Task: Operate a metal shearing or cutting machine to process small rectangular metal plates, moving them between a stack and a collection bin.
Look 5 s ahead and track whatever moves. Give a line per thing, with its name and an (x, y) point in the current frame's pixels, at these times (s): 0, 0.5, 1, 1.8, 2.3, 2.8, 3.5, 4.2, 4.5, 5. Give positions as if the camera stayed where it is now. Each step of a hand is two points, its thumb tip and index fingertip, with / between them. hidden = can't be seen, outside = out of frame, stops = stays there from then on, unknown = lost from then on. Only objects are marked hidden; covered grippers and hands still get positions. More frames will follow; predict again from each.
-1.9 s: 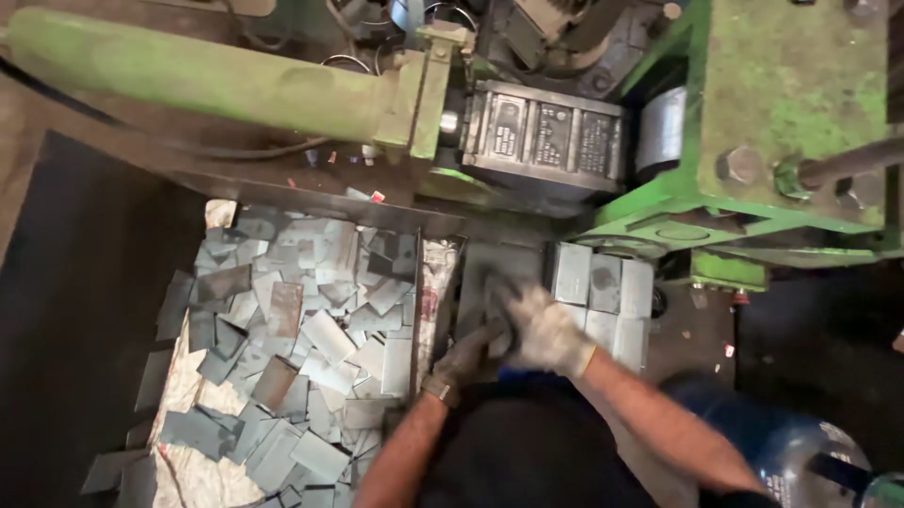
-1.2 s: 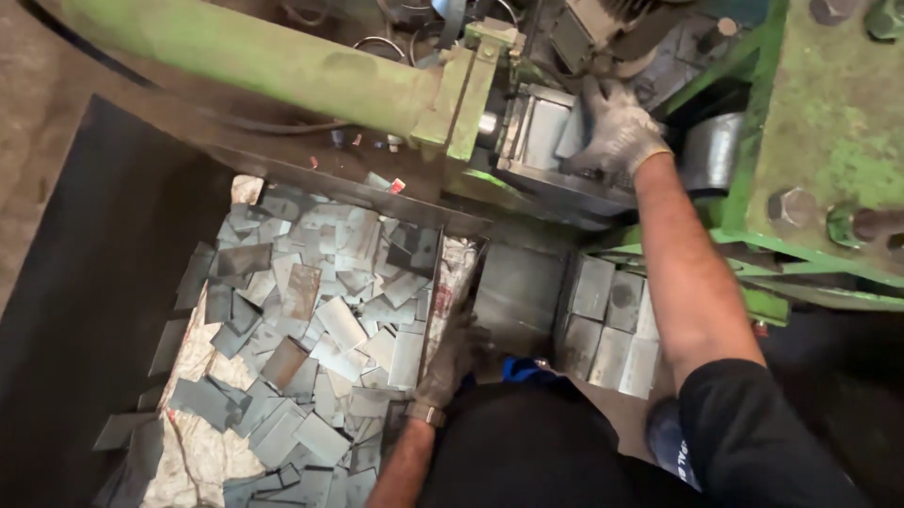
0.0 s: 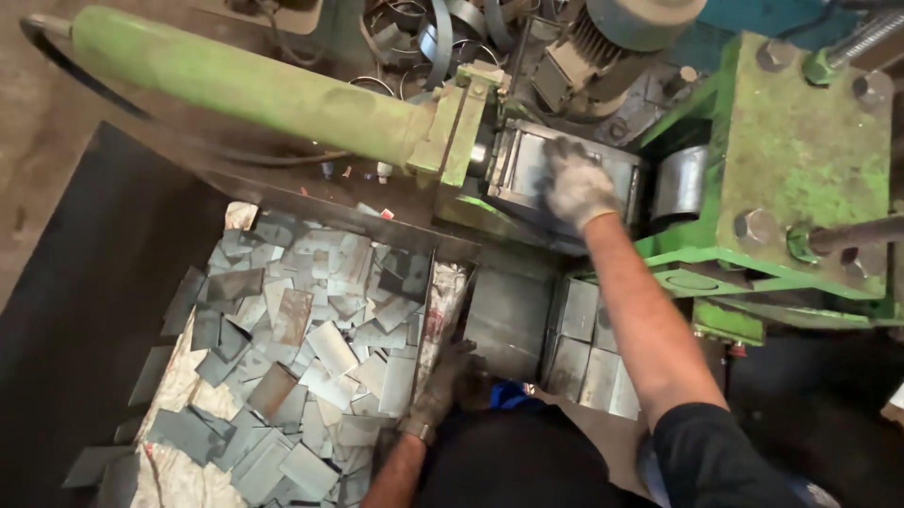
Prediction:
gray rectangular metal plate: hidden hidden hidden hidden hidden hidden hidden (334, 474) (465, 384) (605, 433)
gray rectangular metal plate: hidden hidden hidden hidden hidden hidden (314, 453) (320, 401) (425, 378) (604, 388)
left hand: (466, 354)/(470, 342) (465, 358)/(473, 349) (489, 363)/(501, 355) (534, 409)/(530, 393) (511, 440)/(502, 427) outside (325, 504)/(308, 499) (316, 479)/(314, 462) (433, 402)/(443, 390) (600, 400)/(600, 380)
right hand: (546, 183)/(551, 142) (540, 179)/(561, 149) (590, 345)/(593, 310) (706, 333)/(718, 318) (649, 368)/(653, 365) unknown

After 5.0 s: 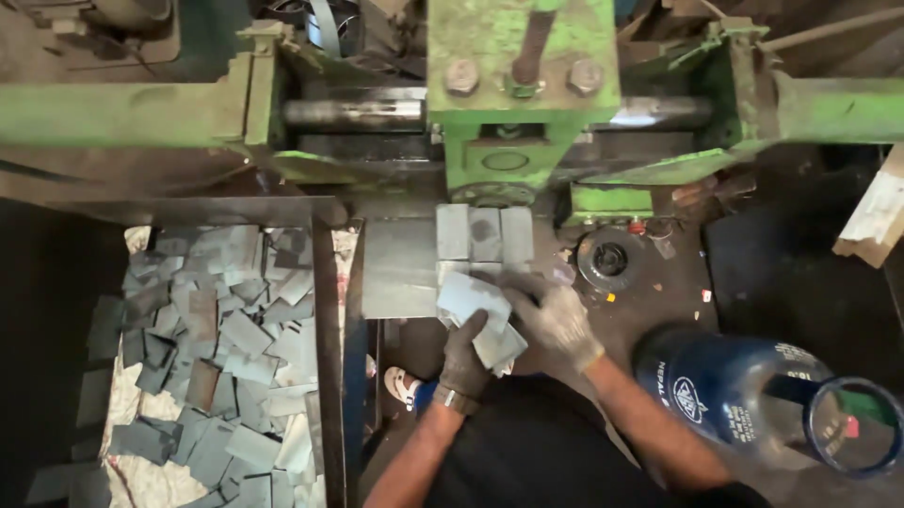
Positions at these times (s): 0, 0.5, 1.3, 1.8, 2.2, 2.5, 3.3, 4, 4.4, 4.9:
gray rectangular metal plate: hidden hidden hidden hidden hidden hidden (590, 176) (478, 210) stops
gray rectangular metal plate: (497, 344) (498, 322) (380, 329) (401, 273) (403, 278) (402, 289) (390, 302) (385, 293) (378, 300) (386, 308)
left hand: (482, 315)/(488, 298) (505, 331)/(505, 314) (388, 344)/(394, 334) (410, 283)/(419, 280) (413, 287)/(417, 276) (419, 297)/(421, 290) (401, 308)/(408, 304) (400, 301)/(403, 298) (386, 307)/(390, 306) (394, 308)/(397, 304)
right hand: (509, 305)/(500, 287) (522, 366)/(504, 287) (633, 109)/(643, 111) (530, 244)/(546, 231) (515, 244)/(534, 231) (551, 209)/(570, 205) (614, 188)/(611, 197) (472, 244)/(487, 217) (585, 165)/(606, 155) (609, 71)/(627, 58)

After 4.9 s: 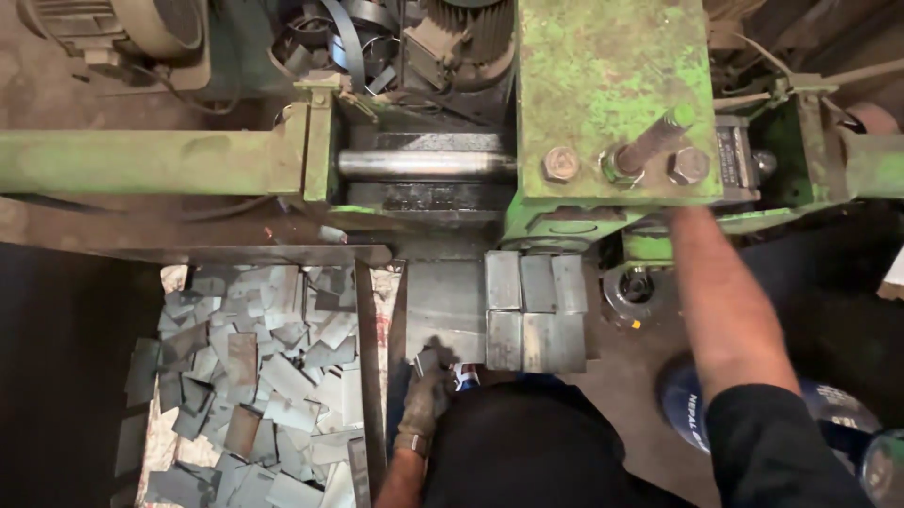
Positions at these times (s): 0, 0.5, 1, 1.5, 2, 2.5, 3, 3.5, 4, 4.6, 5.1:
gray rectangular metal plate: hidden (595, 303) (501, 287) (496, 281) stops
gray rectangular metal plate: (427, 363) (441, 316) (465, 295) (467, 294) (546, 318) (671, 307) (768, 143) (736, 147) (668, 150) (656, 147) (656, 147)
gray rectangular metal plate: hidden hidden hidden hidden hidden hidden hidden hidden (702, 153) (678, 148) (678, 145)
left hand: (436, 363)/(437, 357) (456, 320)/(451, 296) (481, 305)/(476, 280) (487, 309)/(482, 284) (550, 345)/(561, 328) (580, 336)/(584, 302) (530, 356)/(532, 323) (542, 363)/(536, 333) (540, 367)/(533, 338) (533, 358)/(529, 332) (538, 360)/(533, 333)
right hand: (665, 126)/(682, 112) (617, 313)/(620, 307) (515, 292)/(519, 275) (501, 324)/(511, 272) (536, 368)/(551, 297) (628, 332)/(633, 261) (709, 191)/(705, 99) (668, 194)/(651, 109) (609, 178)/(590, 139) (658, 157)/(664, 124) (690, 181)/(688, 150)

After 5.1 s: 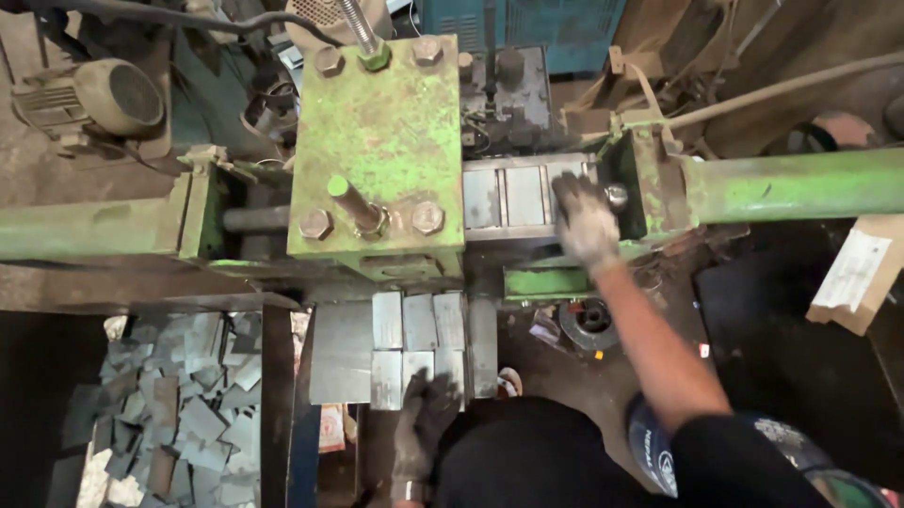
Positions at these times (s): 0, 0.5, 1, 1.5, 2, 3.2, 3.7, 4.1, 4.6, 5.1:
gray rectangular metal plate: (480, 198) (480, 198) (480, 198) (480, 198) (480, 198) (480, 198) (480, 198) (480, 198) (480, 198) (325, 193)
small bunch of metal plates: hidden hidden hidden hidden hidden (215, 336) (174, 460) outside (323, 478) (276, 449)
left hand: (414, 397)/(425, 370) (388, 403)/(397, 378) (417, 407)/(418, 370) (412, 415)/(415, 375) (325, 451)/(333, 429) (279, 488)/(310, 461) (174, 447)/(220, 414) (237, 483)/(289, 454) (330, 484)/(338, 452) (288, 447)/(289, 432)
right hand: (563, 220)/(560, 190) (527, 323)/(526, 305) (513, 340)/(508, 329) (459, 379)/(460, 375) (381, 401)/(380, 380) (230, 347)/(229, 333) outside/(163, 505) outside/(261, 474) (328, 470)/(323, 413) (297, 219)/(324, 194)

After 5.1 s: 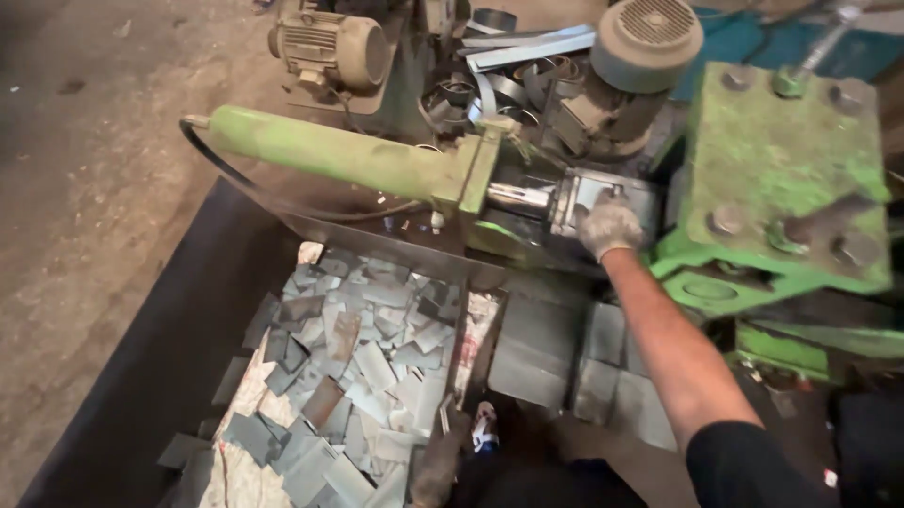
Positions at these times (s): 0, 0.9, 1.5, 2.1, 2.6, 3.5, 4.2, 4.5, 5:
gray rectangular metal plate: (593, 196) (593, 346) (618, 333) stops
small bunch of metal plates: (446, 415) (494, 350) (589, 331) (561, 364) (568, 394) (570, 368) (588, 338) (594, 343) (494, 399)
left hand: (465, 417)/(457, 403) (510, 353)/(515, 360) (602, 334)/(595, 320) (575, 367)/(561, 347) (576, 410)/(575, 413) (585, 372)/(571, 351) (606, 338)/(593, 318) (610, 343)/(594, 320) (506, 400)/(507, 409)
right hand: (574, 209)/(599, 197) (608, 361)/(615, 332) (629, 351)/(637, 335) (607, 347)/(628, 324) (687, 419)/(698, 392) (693, 438)/(679, 428) (683, 390)/(683, 369) (698, 373)/(697, 363) (649, 379)/(647, 363)

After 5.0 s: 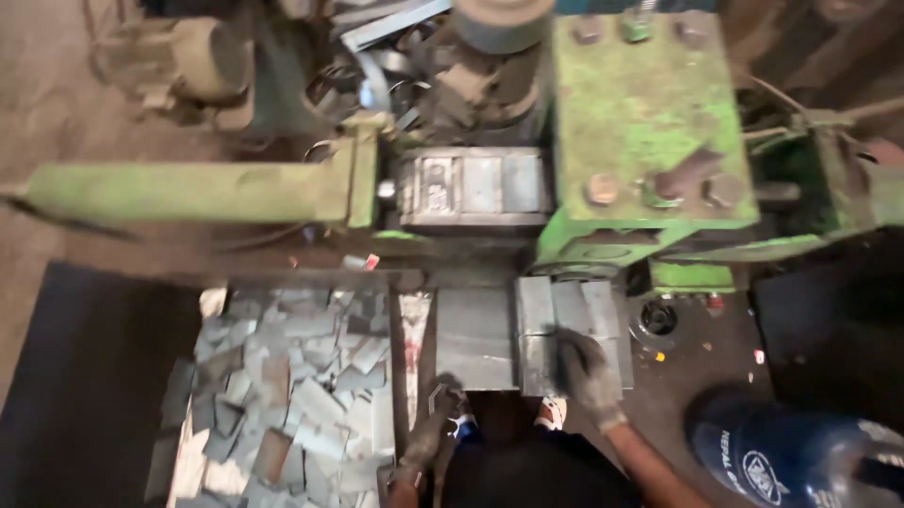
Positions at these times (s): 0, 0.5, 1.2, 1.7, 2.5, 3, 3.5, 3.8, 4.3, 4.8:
gray rectangular metal plate: (483, 185) (486, 186) (488, 317) (569, 315) stops
gray rectangular metal plate: (521, 183) (521, 183) (521, 183) (521, 183) (521, 183) (521, 183) (534, 179) (539, 187) (604, 335) (598, 312)
small bunch of metal plates: (438, 402) (443, 405) (450, 410) (459, 408) (452, 403) (450, 404) (432, 412) (425, 408) (448, 392) (471, 410)
left hand: (449, 401)/(454, 406) (426, 405)/(430, 396) (439, 401)/(448, 395) (460, 402)/(466, 393) (457, 399)/(463, 395) (459, 398)/(461, 389) (442, 409)/(443, 398) (430, 401)/(445, 400) (456, 402)/(454, 384) (475, 400)/(479, 393)
right hand: (569, 350)/(565, 332) (455, 188)/(487, 169) (515, 313)/(516, 288) (585, 315)/(592, 306) (561, 340)/(591, 304) (552, 341)/(591, 299) (522, 201)/(530, 195) (524, 204)/(533, 185) (614, 355)/(618, 336) (606, 319)/(615, 303)

